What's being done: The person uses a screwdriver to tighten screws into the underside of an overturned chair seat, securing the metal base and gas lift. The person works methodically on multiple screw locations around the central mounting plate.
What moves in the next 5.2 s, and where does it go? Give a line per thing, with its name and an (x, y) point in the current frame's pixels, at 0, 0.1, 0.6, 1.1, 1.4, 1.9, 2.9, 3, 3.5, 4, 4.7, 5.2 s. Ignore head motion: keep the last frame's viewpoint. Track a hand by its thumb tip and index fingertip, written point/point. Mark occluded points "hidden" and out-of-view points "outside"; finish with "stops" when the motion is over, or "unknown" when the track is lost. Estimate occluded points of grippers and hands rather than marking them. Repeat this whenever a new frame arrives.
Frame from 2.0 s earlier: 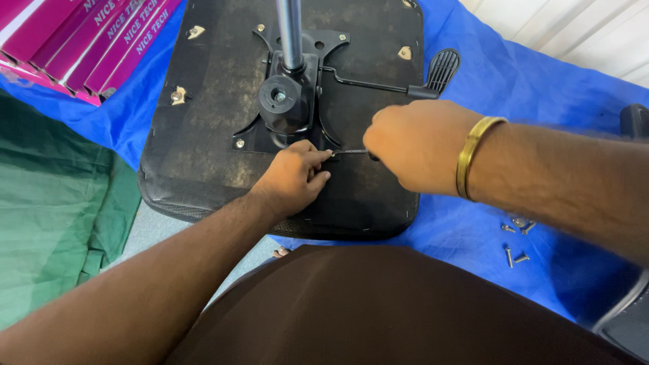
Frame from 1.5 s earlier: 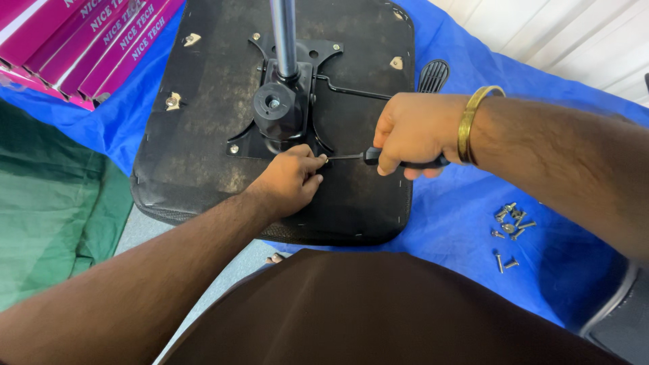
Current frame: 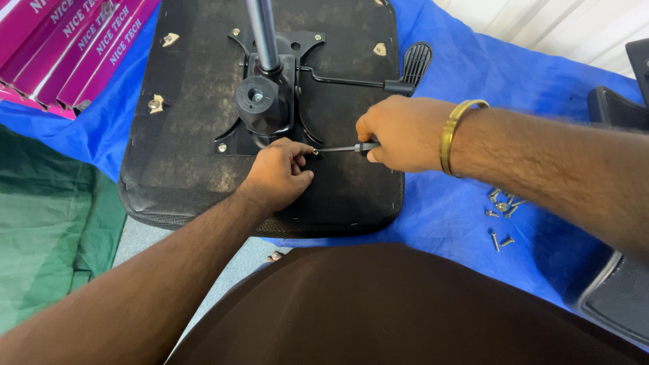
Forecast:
black-handled screwdriver: (369, 148) (366, 147) (379, 152) (378, 161) (387, 175) (381, 189) (511, 214) (531, 211) (507, 191) (481, 143) (447, 134) (445, 138)
silver screw: (491, 213) (491, 213) (491, 213) (491, 213) (491, 213) (491, 213) (491, 213) (491, 213) (481, 176) (470, 135) (432, 127) (403, 98)
left hand: (307, 176)/(312, 153) (307, 176)/(312, 152) (306, 177)/(310, 154) (306, 177)/(309, 154) (307, 178)/(305, 158) (307, 177)/(307, 159) (276, 220)/(280, 241) (300, 222)/(300, 244) (344, 191)/(338, 204) (350, 192)/(345, 198) (410, 138)/(410, 137) (389, 106)/(389, 104)
right hand: (371, 159)/(366, 139) (363, 157)/(363, 138) (371, 159)/(374, 151) (371, 164)/(382, 164) (364, 168)/(370, 175) (359, 202)/(372, 186) (488, 220)/(493, 219) (508, 213)/(510, 211) (486, 195)/(496, 196) (454, 144)/(450, 145) (418, 144)/(412, 139) (431, 164)/(429, 139)

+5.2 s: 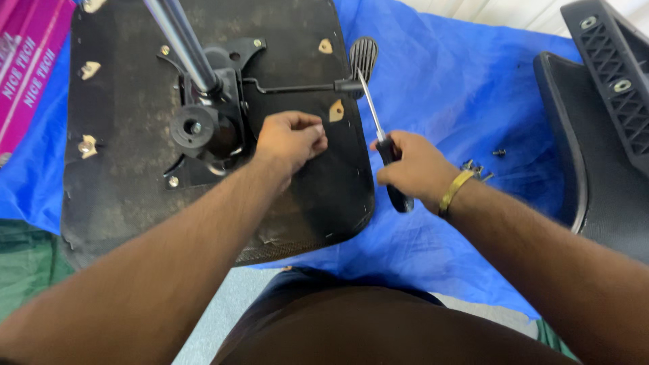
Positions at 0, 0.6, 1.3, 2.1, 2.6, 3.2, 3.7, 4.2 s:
black-handled screwdriver: (386, 149) (392, 139) (404, 137) (392, 117) (382, 106) (379, 102) (377, 96) (359, 80)
right hand: (377, 179)/(371, 152) (393, 160)/(395, 127) (410, 166)/(414, 139) (411, 132)/(408, 109) (404, 117)/(401, 95) (404, 114)/(400, 92) (396, 106)/(393, 75) (369, 65)/(376, 36)

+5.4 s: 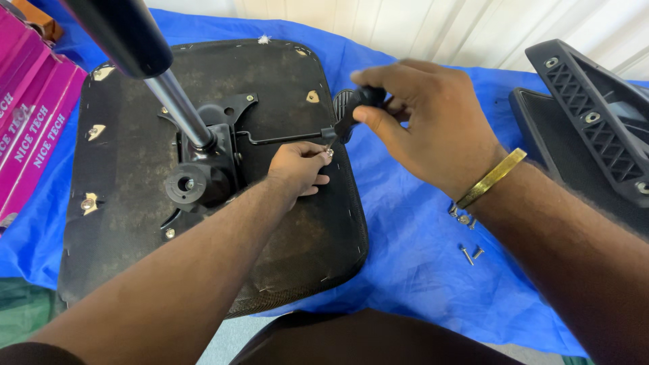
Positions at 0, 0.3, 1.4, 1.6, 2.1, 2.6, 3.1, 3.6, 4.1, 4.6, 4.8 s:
black-handled screwdriver: (351, 118) (359, 119) (374, 127) (373, 128) (371, 130) (349, 109) (356, 107) (331, 113) (329, 121) stops
right hand: (359, 116)/(356, 77) (374, 112)/(378, 77) (404, 127)/(403, 97) (408, 126)/(407, 96) (406, 127)/(404, 96) (361, 92)/(363, 62) (376, 85)/(369, 58) (330, 102)/(328, 69) (337, 113)/(332, 86) (323, 117)/(325, 86) (324, 116)/(325, 83)

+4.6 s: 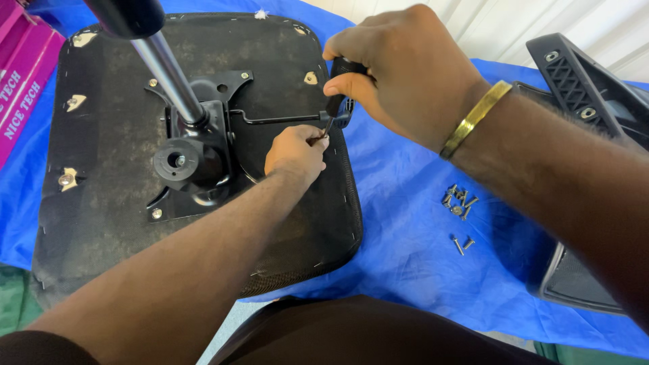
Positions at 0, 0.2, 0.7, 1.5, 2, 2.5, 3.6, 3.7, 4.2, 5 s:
black-handled screwdriver: (335, 99) (337, 102) (340, 97) (350, 91) (349, 91) (352, 93) stops
right hand: (330, 92)/(334, 59) (331, 91)/(335, 56) (341, 88)/(342, 51) (366, 69)/(352, 50) (368, 76)/(354, 52) (371, 68)/(365, 49) (381, 65)/(380, 46) (381, 69)/(372, 38) (383, 75)/(383, 53) (380, 73)/(376, 44)

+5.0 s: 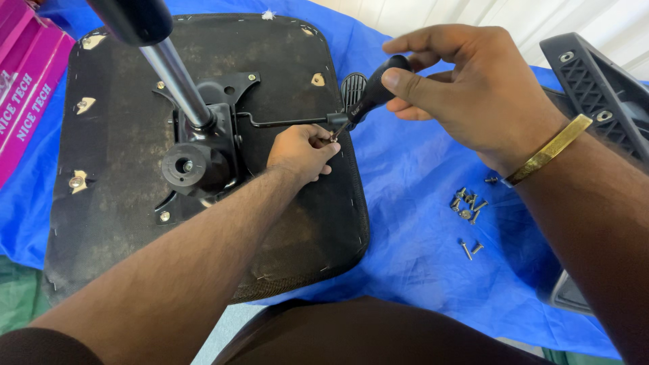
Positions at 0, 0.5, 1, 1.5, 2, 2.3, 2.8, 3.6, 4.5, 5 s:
right hand: (392, 80)/(387, 49) (394, 79)/(387, 47) (389, 84)/(388, 56) (382, 91)/(380, 58) (390, 83)/(386, 55) (402, 80)/(391, 54) (406, 89)/(385, 56) (391, 83)/(381, 47) (393, 72)/(384, 34) (389, 76)/(386, 39)

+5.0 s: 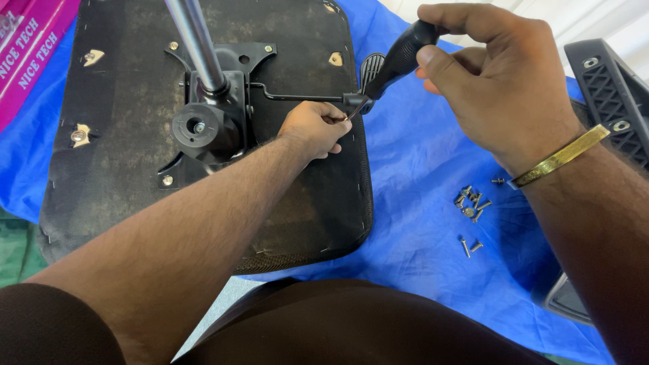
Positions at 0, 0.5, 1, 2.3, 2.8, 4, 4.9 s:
black-handled screwdriver: (388, 72) (391, 75) (393, 74) (395, 76) (396, 76) stops
right hand: (423, 56)/(424, 17) (425, 56)/(424, 21) (429, 55)/(430, 14) (438, 55)/(444, 15) (437, 58)/(445, 18) (445, 53)/(454, 24) (454, 57)/(453, 19)

